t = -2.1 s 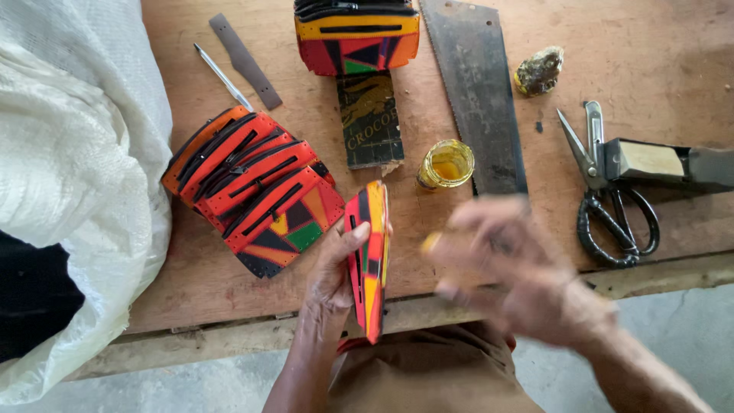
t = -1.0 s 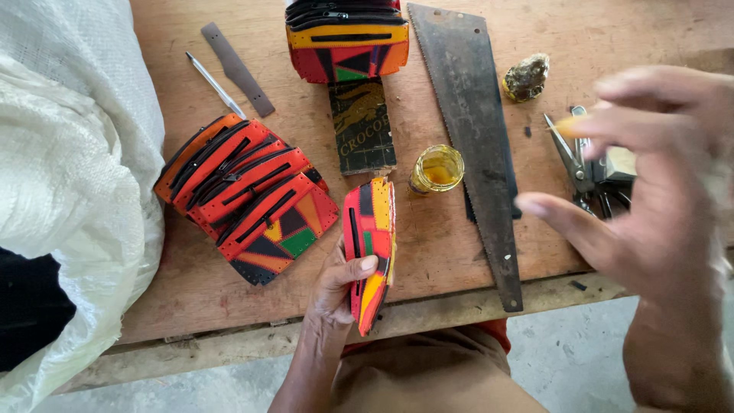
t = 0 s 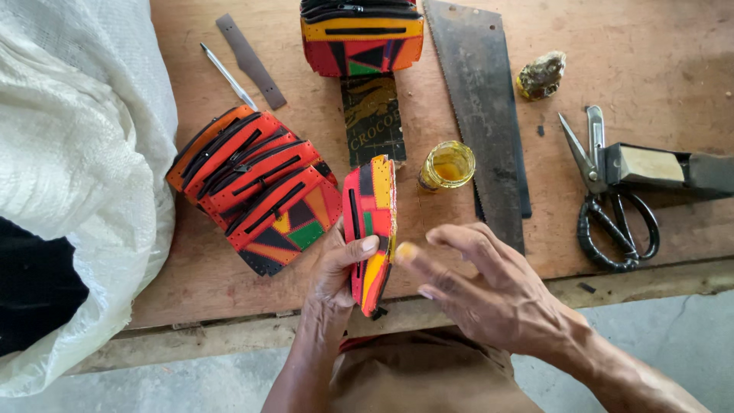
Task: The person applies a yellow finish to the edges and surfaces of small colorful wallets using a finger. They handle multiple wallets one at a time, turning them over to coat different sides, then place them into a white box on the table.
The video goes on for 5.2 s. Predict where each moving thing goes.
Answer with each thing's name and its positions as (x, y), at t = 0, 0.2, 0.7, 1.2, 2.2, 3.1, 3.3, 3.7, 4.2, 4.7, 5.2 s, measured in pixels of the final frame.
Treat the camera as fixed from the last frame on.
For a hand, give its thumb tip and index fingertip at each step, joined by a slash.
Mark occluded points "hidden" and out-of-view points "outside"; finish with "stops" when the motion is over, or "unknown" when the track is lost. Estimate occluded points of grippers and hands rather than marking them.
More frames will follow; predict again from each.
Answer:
colorful patchwork zipper wallet: (370, 234) (371, 239) (371, 249) (359, 226) (370, 217) (361, 208) (361, 207) (368, 216) (373, 246) (375, 257) (372, 254)
left hand: (373, 241)/(379, 210) (375, 246)/(382, 214) (378, 256)/(381, 213) (363, 236)/(368, 212) (378, 253)/(383, 208) (370, 239)/(374, 205) (370, 239)/(374, 206) (373, 246)/(384, 207) (369, 270)/(371, 204) (372, 282)/(367, 202) (371, 280)/(364, 200)
right hand: (428, 291)/(409, 256) (428, 280)/(411, 254) (416, 274)/(399, 213) (477, 221)/(466, 173) (526, 250)/(562, 175) (424, 300)/(400, 266) (429, 286)/(413, 239) (439, 258)/(405, 235) (458, 245)/(450, 199) (467, 229)/(447, 189) (472, 230)/(443, 212)

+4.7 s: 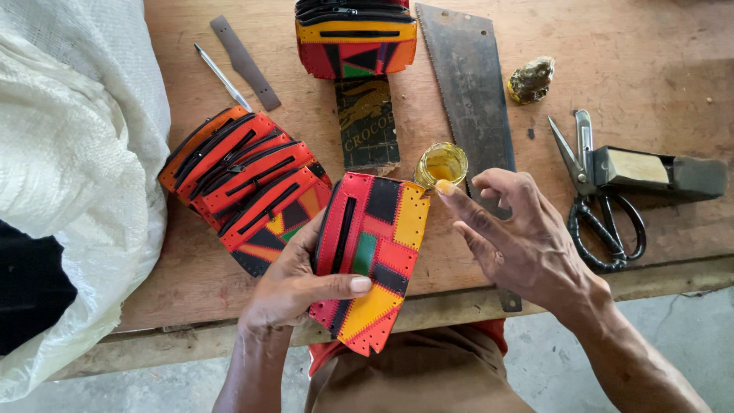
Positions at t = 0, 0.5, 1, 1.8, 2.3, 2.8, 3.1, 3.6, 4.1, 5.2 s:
colorful patchwork zipper wallet: (369, 259) (366, 256) (365, 253) (363, 237) (361, 228) (358, 214) (359, 210) (318, 190) (318, 234) (362, 273)
left hand: (366, 285)/(361, 203) (365, 282)/(358, 201) (362, 279)/(360, 201) (363, 265)/(356, 186) (362, 254)/(349, 177) (362, 238)/(343, 166) (363, 236)/(343, 163) (319, 219)/(310, 183) (325, 252)/(312, 216) (366, 312)/(357, 274)
right hand: (460, 231)/(442, 190) (466, 232)/(438, 214) (460, 261)/(428, 253) (466, 256)/(410, 245) (469, 274)/(419, 250) (447, 299)/(399, 289) (462, 281)/(405, 256) (467, 234)/(469, 188) (444, 214)/(432, 176) (448, 311)/(431, 203)

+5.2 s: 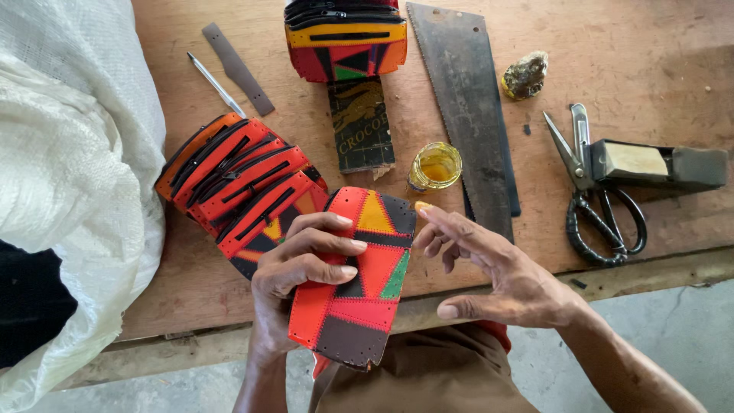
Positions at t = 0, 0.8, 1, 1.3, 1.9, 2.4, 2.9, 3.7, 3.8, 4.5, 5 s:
colorful patchwork zipper wallet: (356, 276) (350, 275) (347, 269) (344, 260) (343, 239) (339, 230) (335, 223) (300, 227) (311, 235) (345, 220) (356, 219)
left hand: (361, 315)/(350, 277) (361, 306)/(345, 277) (358, 298)/(343, 270) (348, 282)/(341, 261) (353, 261)/(340, 241) (354, 255)/(335, 233) (348, 245)/(331, 225) (289, 256)/(291, 225) (303, 254)/(302, 232) (347, 235)/(345, 202) (360, 229)/(362, 206)
right hand: (442, 312)/(423, 204) (432, 314)/(411, 209) (429, 326)/(403, 232) (443, 368)/(400, 311) (422, 300)/(401, 260) (422, 301)/(393, 273) (416, 308)/(387, 274) (449, 222)/(437, 177) (438, 221)/(424, 180) (497, 218)/(520, 139) (425, 289)/(409, 209)

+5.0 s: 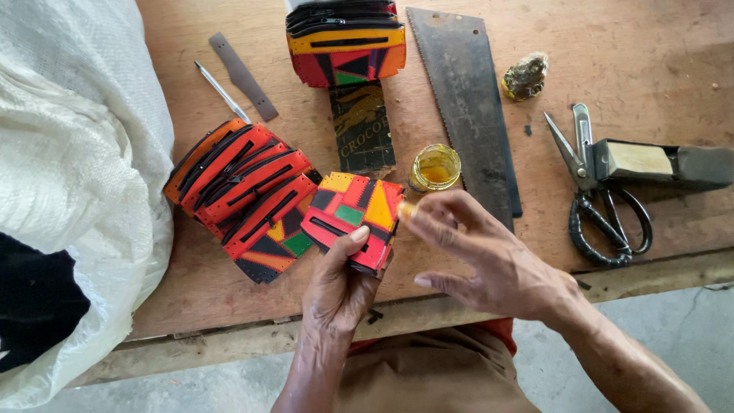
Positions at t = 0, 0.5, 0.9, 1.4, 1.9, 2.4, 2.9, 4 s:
colorful patchwork zipper wallet: (353, 219) (353, 209) (349, 210) (341, 210) (354, 215) (358, 214) (355, 215) (350, 214)
left hand: (357, 229)/(360, 206) (358, 220)/(357, 199) (358, 220)/(348, 196) (352, 218)/(343, 197) (359, 226)/(358, 204) (360, 229)/(361, 210) (359, 233)/(357, 205) (368, 236)/(354, 200)
right hand: (422, 288)/(403, 209) (425, 258)/(402, 214) (432, 250)/(404, 227) (455, 265)/(402, 243) (445, 249)/(396, 233) (439, 245)/(409, 221) (456, 211)/(451, 173) (429, 254)/(425, 200)

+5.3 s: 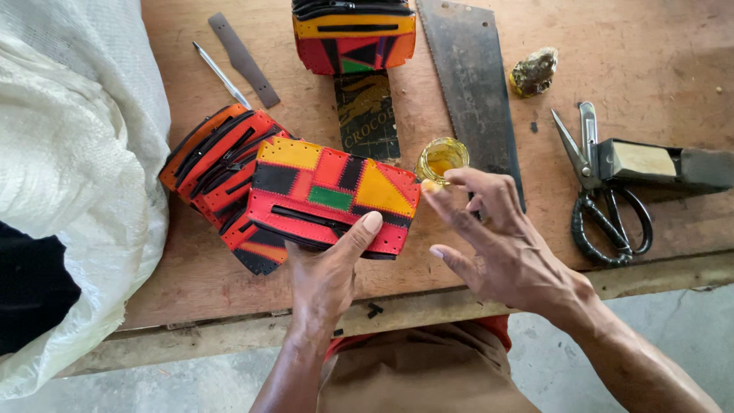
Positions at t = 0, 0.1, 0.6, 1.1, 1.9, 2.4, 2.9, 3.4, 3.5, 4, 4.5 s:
colorful patchwork zipper wallet: (333, 197) (332, 196) (331, 192) (331, 191) (337, 187) (299, 246) (301, 246) (301, 239) (301, 233) (294, 236) (295, 236)
left hand: (374, 219)/(348, 192) (372, 215)/(350, 191) (371, 212)/(341, 186) (372, 211)/(346, 188) (336, 208)/(343, 188) (305, 205)/(314, 216) (313, 199)/(317, 214) (309, 190)/(315, 207) (302, 185)/(314, 203) (296, 188)/(307, 204) (302, 191)/(308, 205)
right hand: (436, 259)/(427, 196) (435, 264)/(416, 212) (443, 248)/(423, 209) (443, 267)/(404, 239) (459, 207)/(461, 174) (433, 330)/(413, 236) (430, 336)/(404, 268) (420, 316)/(402, 235) (416, 319)/(394, 247) (456, 221)/(455, 171) (482, 221)/(488, 181)

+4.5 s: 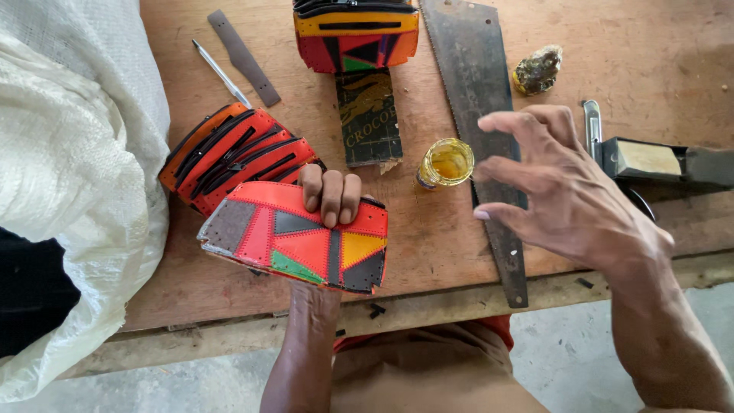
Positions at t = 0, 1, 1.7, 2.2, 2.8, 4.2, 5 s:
colorful patchwork zipper wallet: (296, 236) (301, 235) (314, 199) (344, 201) (340, 190) (378, 205) (381, 33)
left hand: (302, 191)/(309, 205) (304, 181)/(313, 203) (283, 196)/(315, 180) (353, 211)/(346, 189) (347, 208)/(331, 175) (366, 218)/(361, 189) (360, 11)/outside
right hand: (483, 220)/(490, 180) (416, 300)/(394, 238) (419, 279)/(409, 228) (431, 276)/(433, 170) (490, 188)/(470, 161) (522, 289)/(428, 182) (553, 257)/(513, 214)

